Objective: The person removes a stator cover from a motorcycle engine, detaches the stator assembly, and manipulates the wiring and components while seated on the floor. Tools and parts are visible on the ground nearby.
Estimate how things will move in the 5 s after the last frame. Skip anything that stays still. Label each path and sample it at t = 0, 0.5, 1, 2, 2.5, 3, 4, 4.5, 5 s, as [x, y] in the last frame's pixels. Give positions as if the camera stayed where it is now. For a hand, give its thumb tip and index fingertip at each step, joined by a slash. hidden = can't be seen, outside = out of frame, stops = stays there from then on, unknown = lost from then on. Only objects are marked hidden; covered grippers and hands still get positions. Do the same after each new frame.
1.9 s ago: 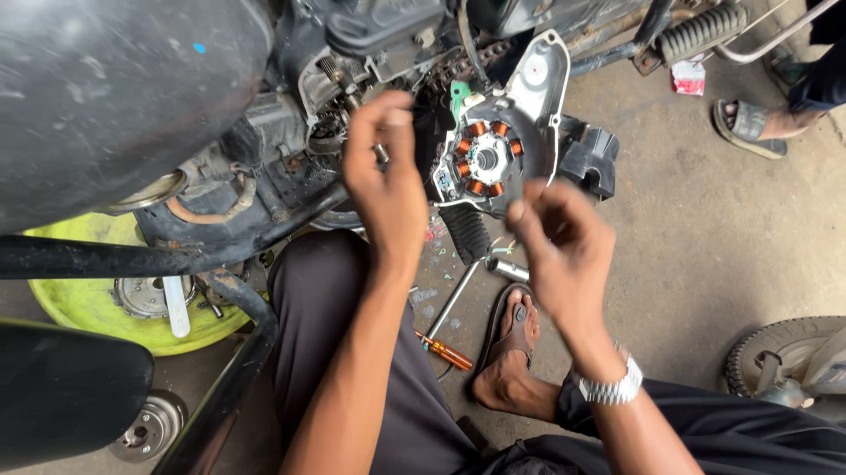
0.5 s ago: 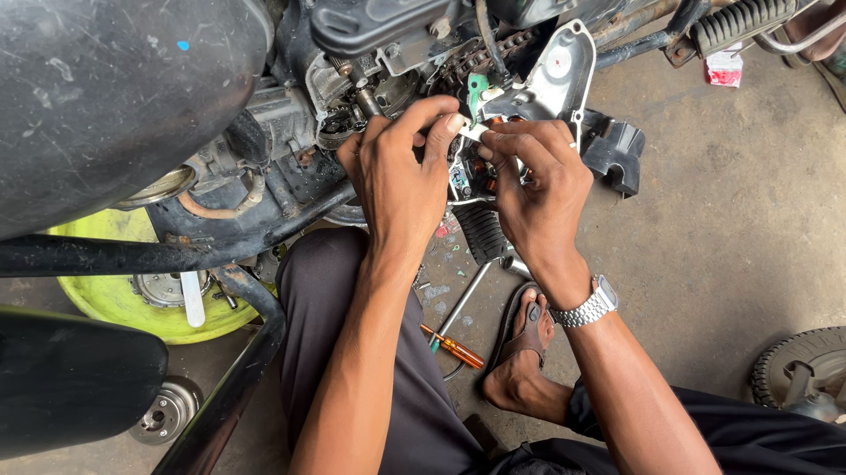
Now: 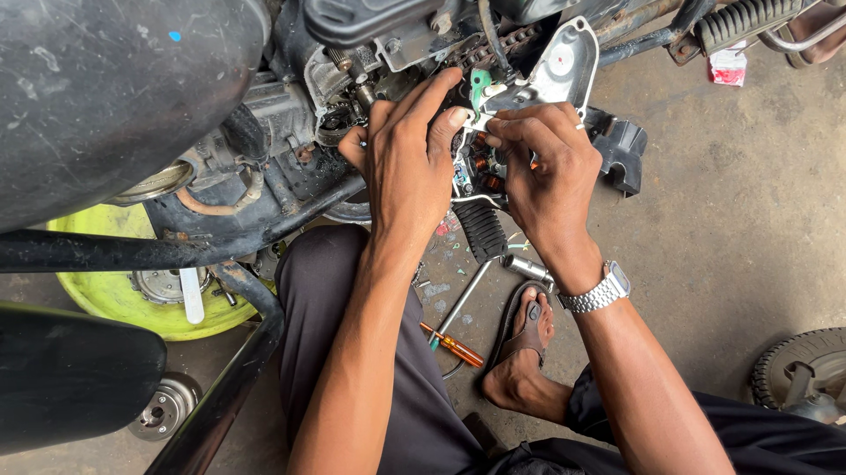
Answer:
metal stator cover with copper coils: [509, 136] [508, 136] [507, 136] [506, 137] [507, 135] [506, 133] [510, 131] [526, 134] [531, 136]
thin metal scraper blade: [481, 123] [483, 115] [483, 116] [485, 116] [492, 126] [498, 120] [507, 124] [628, 114] [599, 126]
left hand: [459, 113]/[455, 73] [462, 98]/[454, 78] [463, 99]/[461, 95] [461, 90]/[454, 81] [462, 84]/[455, 82] [464, 81]/[457, 82] [472, 79]/[459, 80] [504, 120]/[481, 90] [485, 93]/[478, 82]
right hand: [497, 136]/[496, 127] [499, 126]/[498, 120] [498, 127]/[498, 120] [492, 127]/[493, 116] [485, 133]/[498, 109] [493, 125]/[503, 103] [487, 129]/[505, 101] [616, 129]/[612, 118] [574, 143]/[576, 147]

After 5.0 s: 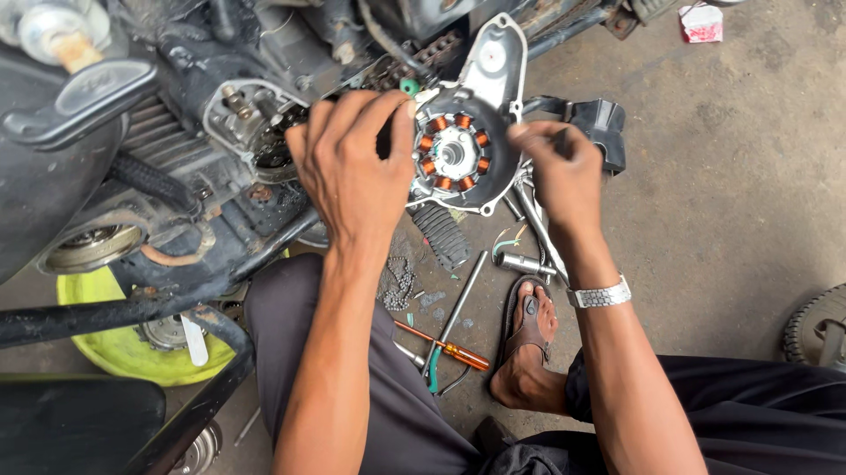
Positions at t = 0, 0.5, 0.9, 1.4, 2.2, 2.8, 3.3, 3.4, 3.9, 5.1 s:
metal stator cover with copper coils: [463, 140] [462, 145] [458, 155] [438, 167] [432, 175] [403, 179] [382, 178] [378, 169] [419, 182] [411, 176]
thin metal scraper blade: [539, 115] [526, 127] [516, 150] [505, 180] [496, 183] [486, 187] [431, 211] [408, 214] [524, 133] [472, 331]
left hand: [408, 107]/[399, 97] [397, 121]/[393, 108] [366, 108]/[368, 97] [405, 256]/[359, 245] [351, 235]/[393, 213] [318, 206]/[365, 194] [307, 199]/[381, 171] [298, 199]/[372, 166] [333, 198]/[384, 179] [330, 201]/[374, 190]
right hand: [521, 136]/[529, 138] [511, 162]/[519, 169] [505, 178]/[522, 190] [481, 186]/[495, 200] [521, 134]/[499, 101] [431, 216]/[463, 175] [396, 227]/[383, 168] [378, 230]/[377, 181] [461, 151]/[463, 141] [491, 349]/[492, 323]

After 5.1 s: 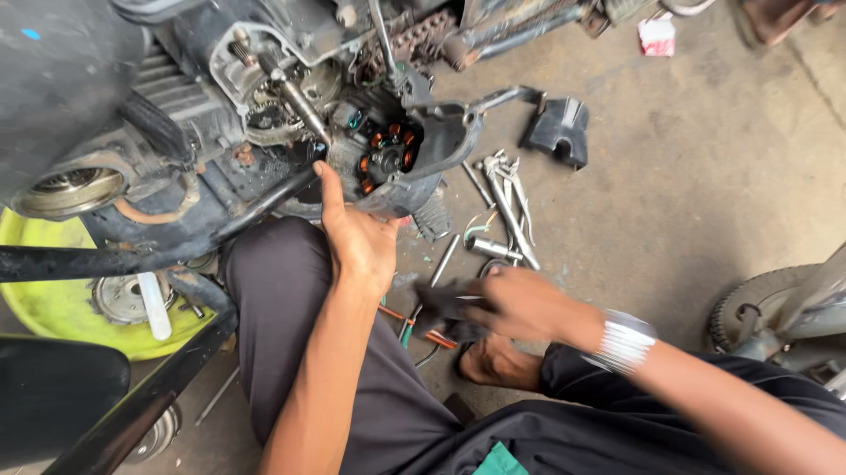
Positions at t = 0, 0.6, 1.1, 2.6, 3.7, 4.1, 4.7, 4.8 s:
metal stator cover with copper coils: [397, 152] [421, 147] [422, 143] [422, 142] [413, 130] [415, 114] [406, 125] [406, 125]
thin metal scraper blade: [449, 302] [457, 170] [464, 34] hidden hidden hidden hidden hidden
left hand: [317, 169]/[357, 165] [356, 174]/[364, 163] [358, 169]/[350, 161] [392, 173]/[344, 153] [410, 147]/[344, 132] [417, 131]/[358, 126] [408, 137]/[358, 129] [410, 138]/[362, 130]
right hand: [467, 318]/[468, 295] [589, 337]/[576, 326] [469, 51]/[453, 49] [440, 37]/[434, 39] [441, 17]/[435, 12] [429, 16]/[425, 13] [442, 29]/[439, 21] [440, 29]/[438, 21]

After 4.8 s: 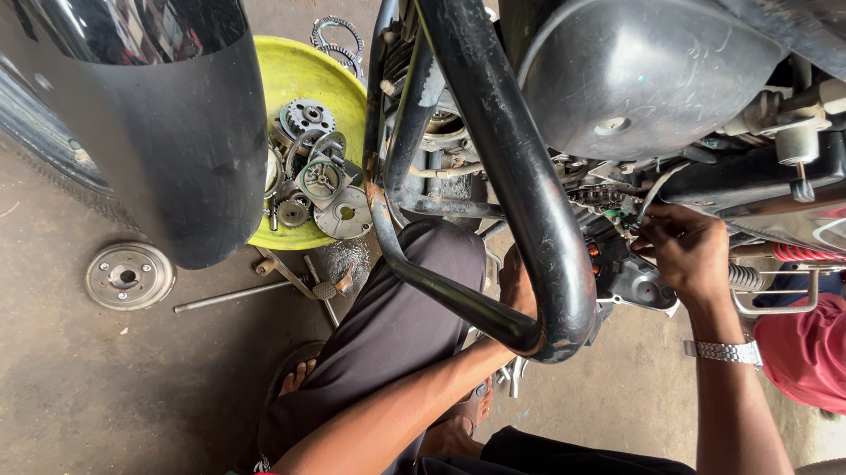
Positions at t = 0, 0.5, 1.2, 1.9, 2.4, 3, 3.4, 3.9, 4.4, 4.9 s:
metal stator cover with copper coils: [611, 259] [611, 259] [604, 257] [593, 260] stops
left hand: [615, 270]/[565, 233] [613, 277]/[568, 246] [618, 282]/[576, 254] [621, 287]/[574, 248] [623, 285]/[595, 262] [629, 284]/[592, 261] [623, 287]/[588, 267] [621, 290]/[584, 267] [609, 292]/[576, 268] [604, 294]/[570, 268]
right hand: [640, 216]/[638, 210] [638, 216]/[634, 208] [632, 218]/[629, 210] [648, 224]/[642, 214] [648, 215]/[642, 207] [638, 219]/[640, 204] [658, 220]/[652, 208] [647, 219]/[648, 208] [640, 213]/[638, 202] [645, 221]/[639, 202]

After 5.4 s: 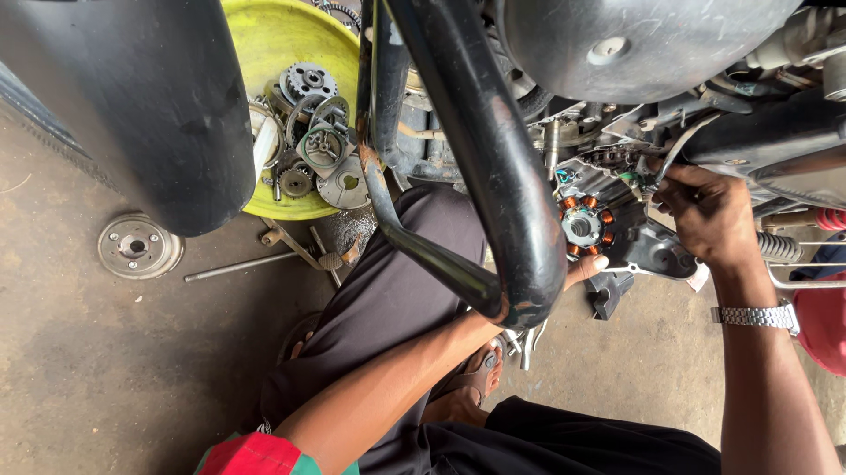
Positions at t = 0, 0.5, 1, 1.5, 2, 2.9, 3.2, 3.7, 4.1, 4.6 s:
thin metal scraper blade: [650, 166] [649, 168] [645, 171] [641, 174] [649, 171] hidden hidden [756, 220] [673, 179] [657, 176]
left hand: [619, 262]/[584, 233] [615, 263]/[575, 214] [602, 270]/[534, 184] [599, 262]/[584, 230] [608, 261]/[565, 207] [601, 269]/[532, 187] stops
right hand: [659, 184]/[651, 166] [659, 191]/[648, 168] [670, 194]/[643, 167] [661, 187]/[640, 169] [662, 178]/[652, 164] [622, 184]/[633, 169] [635, 173]/[639, 167] [710, 237]/[730, 225] [683, 189]/[670, 193] [666, 184]/[661, 177]

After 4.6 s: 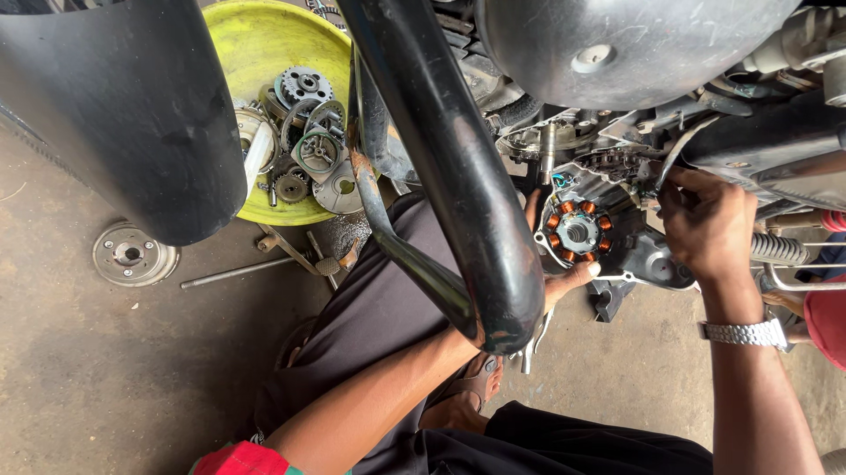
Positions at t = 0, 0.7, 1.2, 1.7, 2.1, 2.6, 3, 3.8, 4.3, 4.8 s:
metal stator cover with copper coils: [596, 231] [597, 231] [599, 231] [598, 233] [593, 235] [592, 240] [587, 239] [574, 240] [585, 240] [593, 242]
thin metal scraper blade: [658, 177] hidden hidden hidden hidden hidden [664, 210] [704, 211] [688, 203] [687, 195]
left hand: [597, 278]/[531, 196] [596, 280]/[534, 197] [590, 291]/[529, 203] [590, 290]/[529, 198] [586, 276]/[526, 186] [575, 271]/[528, 187] [569, 270]/[527, 188] [551, 268]/[517, 186] [565, 270]/[526, 188] [577, 274]/[535, 192]
right hand: [667, 185]/[662, 178] [672, 187]/[663, 182] [667, 188]/[662, 183] [668, 194]/[656, 180] [666, 188]/[656, 180] [670, 199]/[655, 175] [643, 223]/[635, 175] [651, 217]/[649, 183] [631, 215]/[631, 178] [627, 205]/[640, 183]

